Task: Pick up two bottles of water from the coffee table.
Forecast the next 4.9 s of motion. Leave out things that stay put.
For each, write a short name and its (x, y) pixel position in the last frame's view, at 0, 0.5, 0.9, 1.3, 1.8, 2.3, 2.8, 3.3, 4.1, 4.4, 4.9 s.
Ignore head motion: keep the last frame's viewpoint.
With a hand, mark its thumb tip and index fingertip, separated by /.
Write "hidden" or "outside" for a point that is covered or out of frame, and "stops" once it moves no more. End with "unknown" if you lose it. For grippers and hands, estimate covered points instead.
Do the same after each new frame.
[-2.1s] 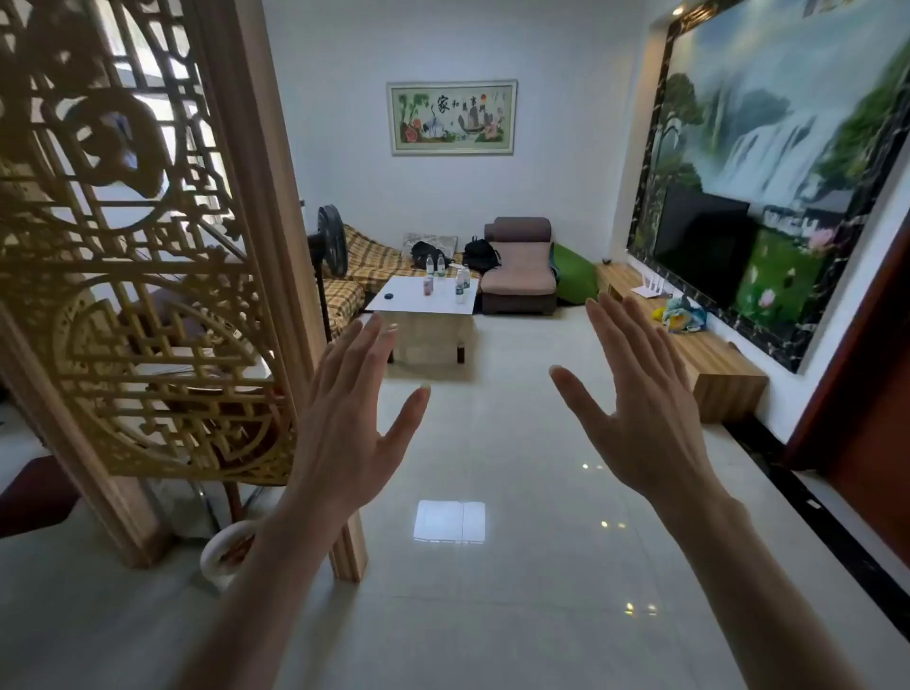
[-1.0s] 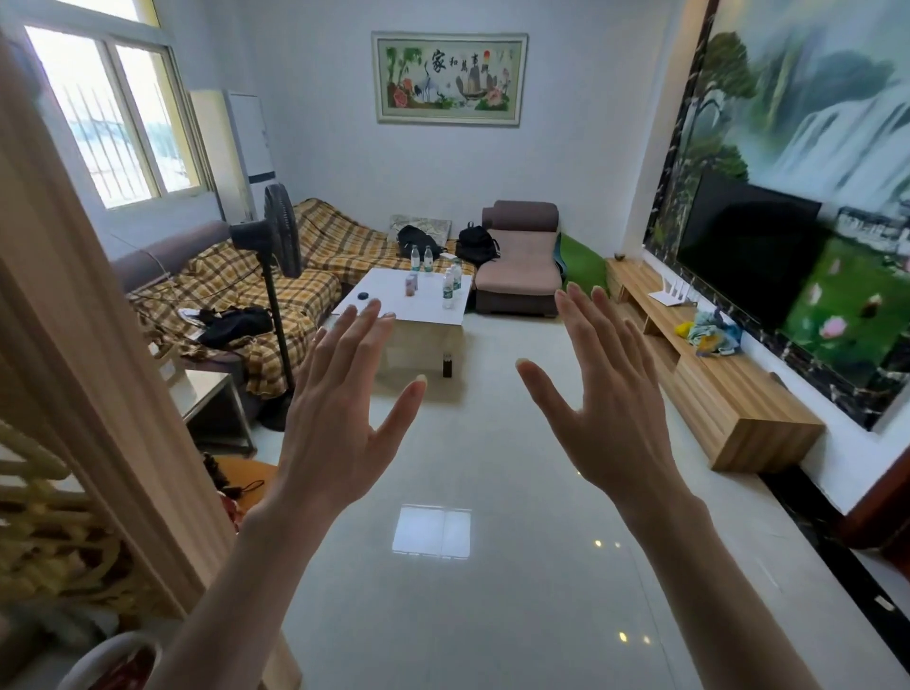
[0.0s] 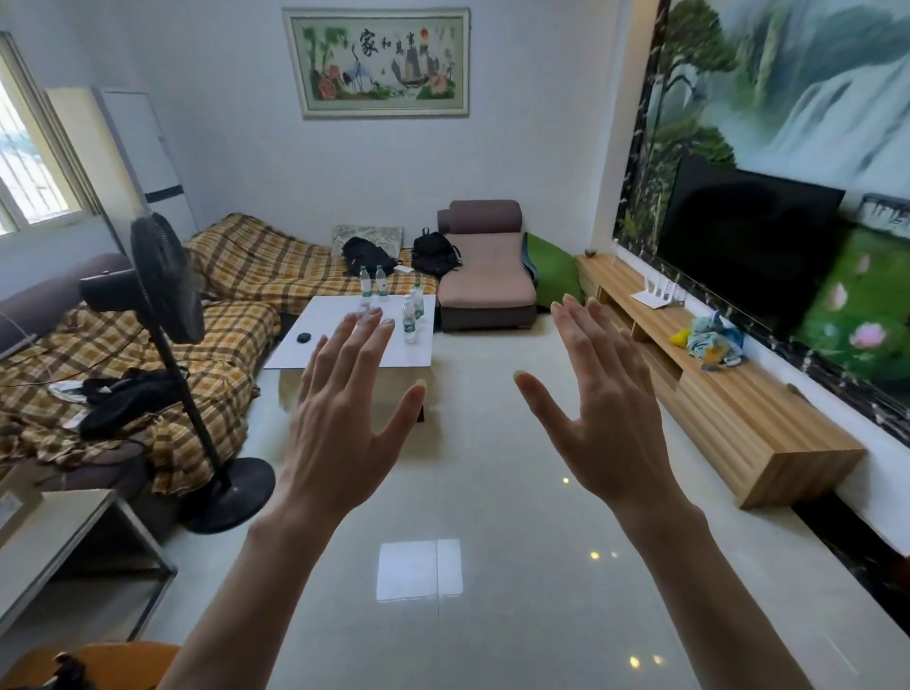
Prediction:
left hand: (415, 382)/(385, 322) (455, 278)/(433, 242) (445, 249)/(428, 224) (431, 218)/(419, 199) (437, 212)/(428, 197) (455, 197)/(446, 187) (449, 195)/(439, 188) (417, 196)/(406, 190) (392, 209)/(379, 208) (396, 219)/(383, 220) (412, 254)/(401, 255)
right hand: (524, 372)/(560, 308) (525, 256)/(547, 221) (504, 229)/(522, 201) (476, 202)/(491, 182) (473, 196)/(485, 181) (482, 182)/(489, 169) (471, 182)/(475, 171) (438, 180)/(439, 170) (399, 190)/(392, 184) (398, 203)/(388, 198) (408, 231)/(396, 229)

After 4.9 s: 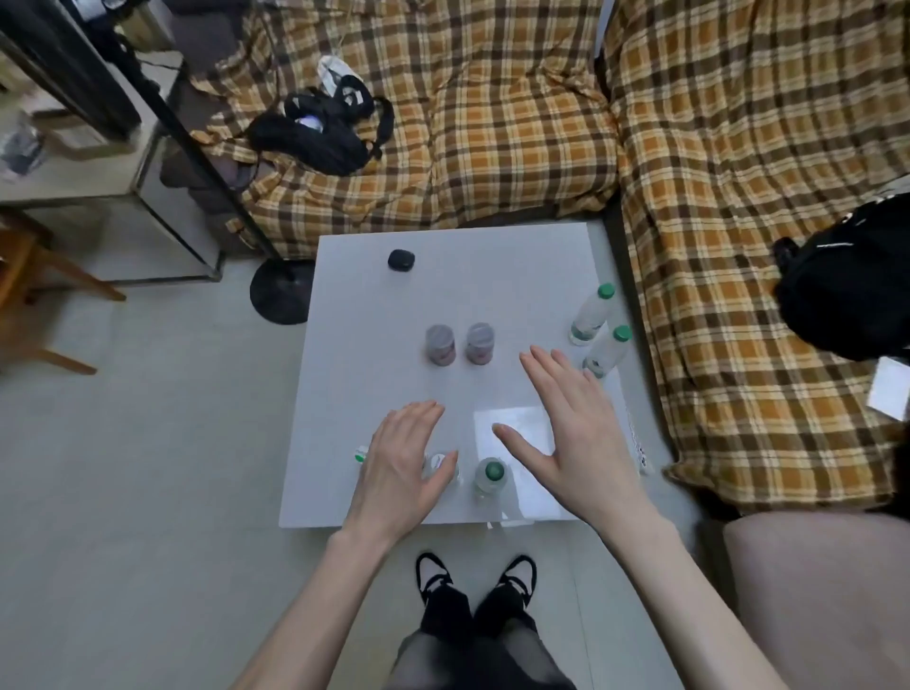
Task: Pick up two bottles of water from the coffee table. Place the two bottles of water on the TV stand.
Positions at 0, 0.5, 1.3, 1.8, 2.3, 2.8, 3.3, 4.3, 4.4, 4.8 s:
water bottle with white-and-green cap: (442, 468) (442, 468) (473, 481) (423, 544) outside outside hidden hidden hidden hidden
water bottle with dark green cap: (491, 475) (491, 475) (499, 489) (492, 496) outside outside hidden hidden hidden hidden
left hand: (450, 454)/(437, 412) (444, 475)/(447, 449) (463, 479)/(461, 460) (419, 564)/(402, 543) outside unknown
right hand: (502, 422)/(529, 356) (486, 469)/(491, 440) (515, 483)/(512, 480) (486, 508)/(497, 494) outside unknown

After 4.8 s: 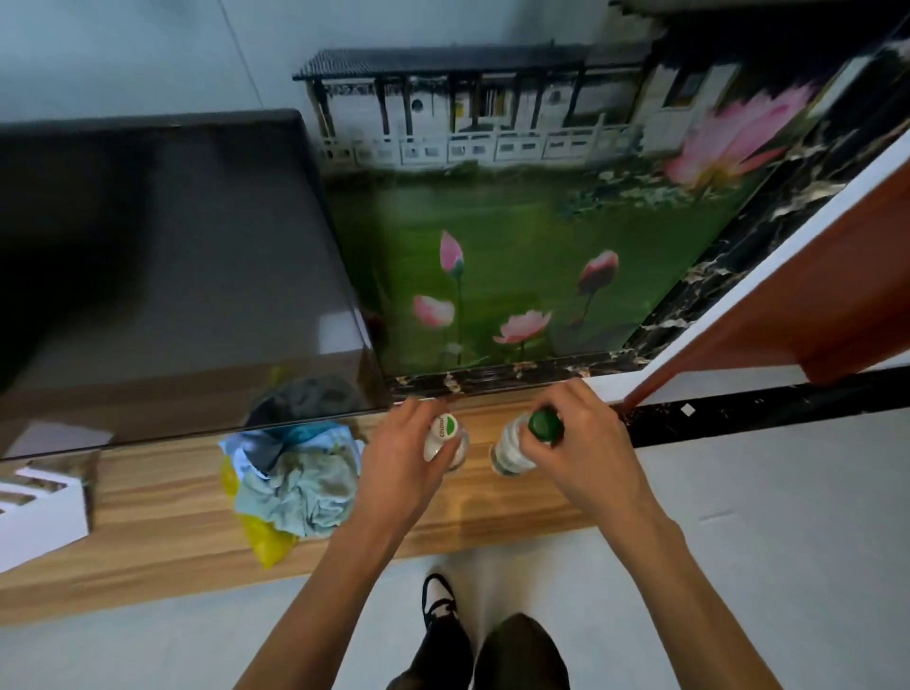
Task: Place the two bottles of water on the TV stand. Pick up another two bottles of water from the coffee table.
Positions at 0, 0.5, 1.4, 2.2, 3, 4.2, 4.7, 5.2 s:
water bottle with dark green cap: (520, 442) (486, 428) (461, 432) (459, 432) (459, 432) hidden hidden hidden
left hand: (457, 440)/(447, 415) (444, 430)/(439, 412) (437, 425)/(432, 409) (447, 424)/(427, 400) (365, 494)/(294, 455) unknown
right hand: (521, 437)/(534, 417) (477, 418)/(485, 404) (454, 422)/(458, 413) (460, 417)/(464, 382) (398, 443)/(388, 351) unknown

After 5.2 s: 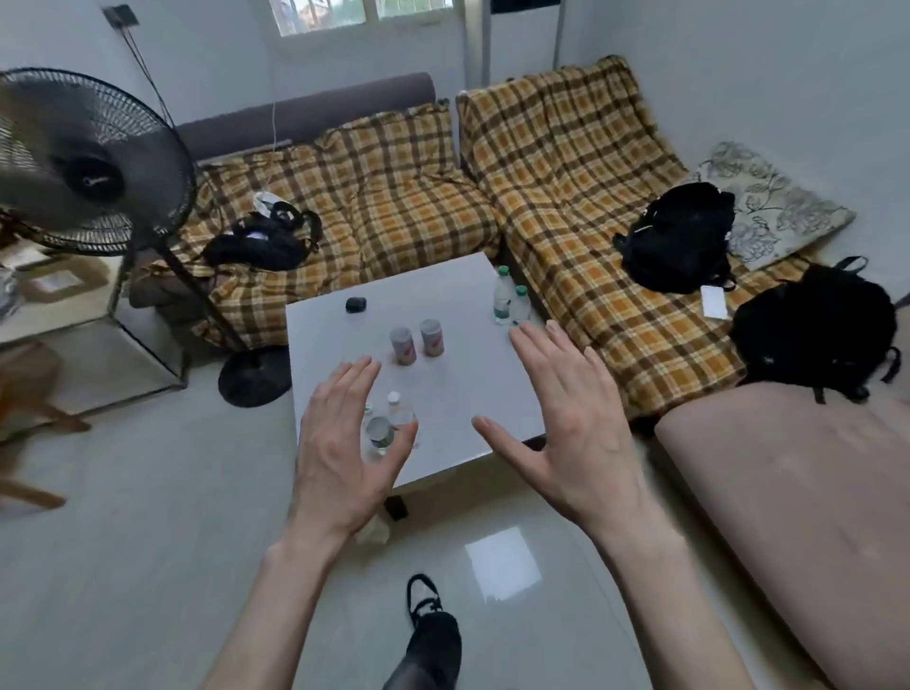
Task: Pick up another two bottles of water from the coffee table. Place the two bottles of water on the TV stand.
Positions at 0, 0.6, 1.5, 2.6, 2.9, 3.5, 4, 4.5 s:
water bottle with white-and-green cap: (378, 432) (378, 432) (377, 430) (290, 463) (168, 540) outside outside hidden
water bottle with white cap and red label: (400, 415) (400, 415) (401, 416) (332, 399) (224, 441) outside outside hidden
left hand: (408, 420)/(374, 364) (342, 364)/(318, 336) (372, 399)/(359, 396) (274, 434)/(265, 430) (127, 506)/(110, 505) outside unknown
right hand: (483, 413)/(520, 330) (369, 341)/(377, 293) (383, 395)/(377, 375) (313, 371)/(313, 360) (191, 419)/(183, 406) outside unknown

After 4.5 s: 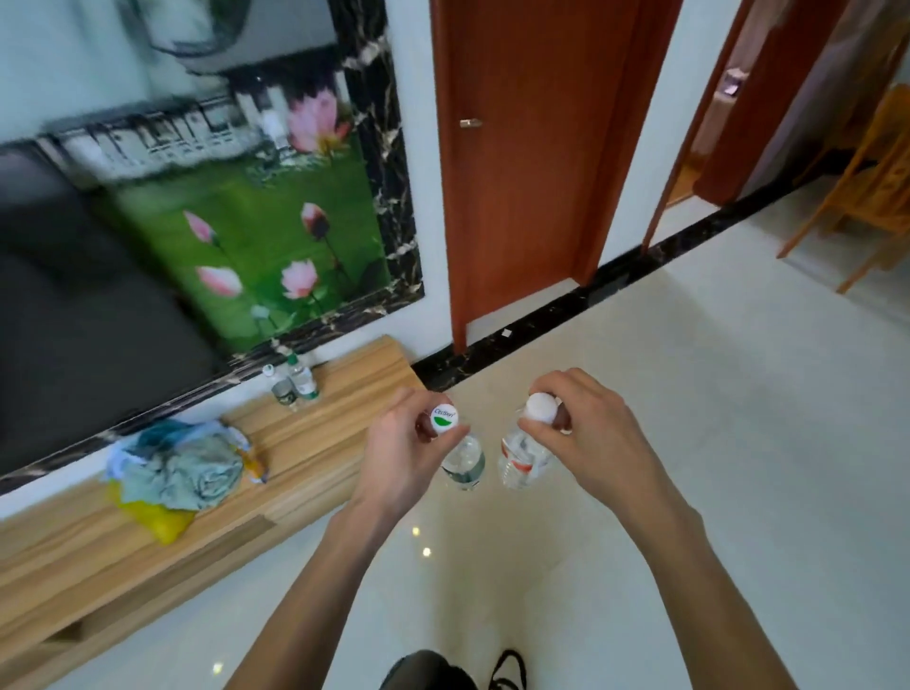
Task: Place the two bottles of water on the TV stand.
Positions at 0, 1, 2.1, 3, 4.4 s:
water bottle with white-and-green cap: (458, 448) (288, 303) (300, 322) (314, 355) (272, 281)
water bottle with white cap and red label: (528, 445) (320, 275) (325, 310) (331, 344) (276, 262)
left hand: (465, 428)/(454, 417) (289, 287)/(282, 281) (301, 328)/(299, 317) (316, 360)/(311, 349) (256, 288)/(231, 280)
right hand: (524, 424)/(532, 401) (321, 260)/(319, 248) (327, 312)/(320, 301) (332, 343)/(326, 337) (270, 248)/(270, 228)

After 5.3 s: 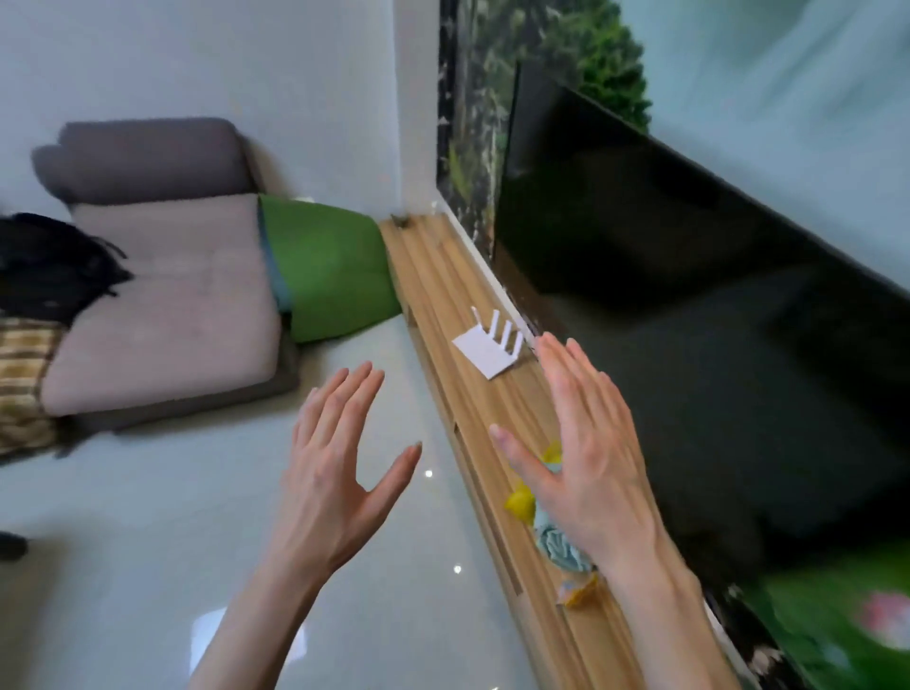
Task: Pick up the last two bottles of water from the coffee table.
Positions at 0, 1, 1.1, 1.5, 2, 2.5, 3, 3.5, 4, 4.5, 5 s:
left hand: (412, 443)/(379, 373) outside outside outside outside outside outside outside outside outside outside
right hand: (501, 425)/(547, 340) outside outside outside outside outside outside outside outside outside outside

